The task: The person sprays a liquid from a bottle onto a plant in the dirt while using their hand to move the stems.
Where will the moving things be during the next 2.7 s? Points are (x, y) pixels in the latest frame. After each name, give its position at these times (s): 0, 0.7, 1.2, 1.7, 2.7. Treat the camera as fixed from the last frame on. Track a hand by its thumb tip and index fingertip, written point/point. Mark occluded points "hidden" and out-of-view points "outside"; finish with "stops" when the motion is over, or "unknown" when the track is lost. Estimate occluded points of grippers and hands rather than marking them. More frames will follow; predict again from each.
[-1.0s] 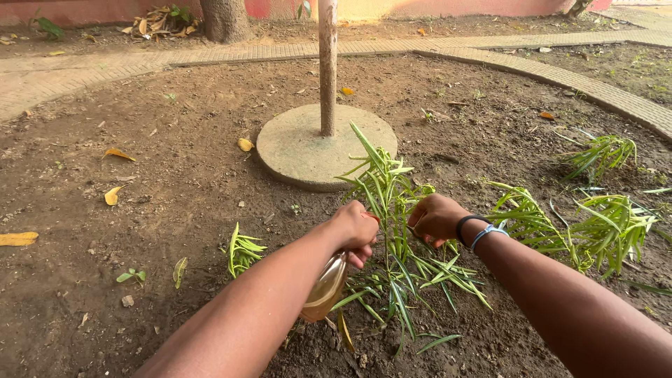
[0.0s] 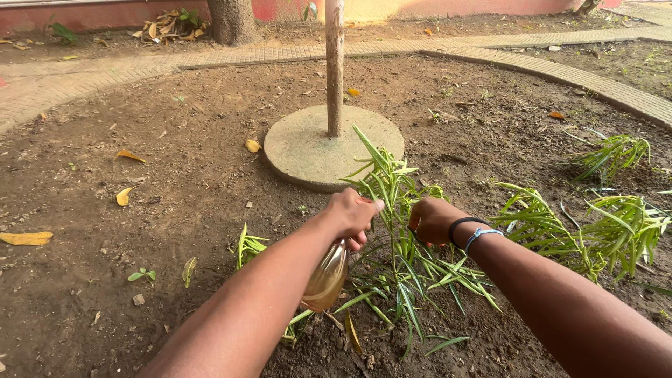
amber spray bottle with red nozzle: (328, 268) (320, 262) (317, 256) (324, 255) (366, 234)
left hand: (380, 203)/(368, 223) (372, 186)/(349, 205) (365, 177)/(346, 202) (369, 172)/(356, 203) (394, 166)/(379, 175)
right hand: (426, 235)/(417, 237) (424, 235)/(412, 235) (427, 235)/(427, 243) (424, 231)/(428, 243) (373, 215)/(362, 194)

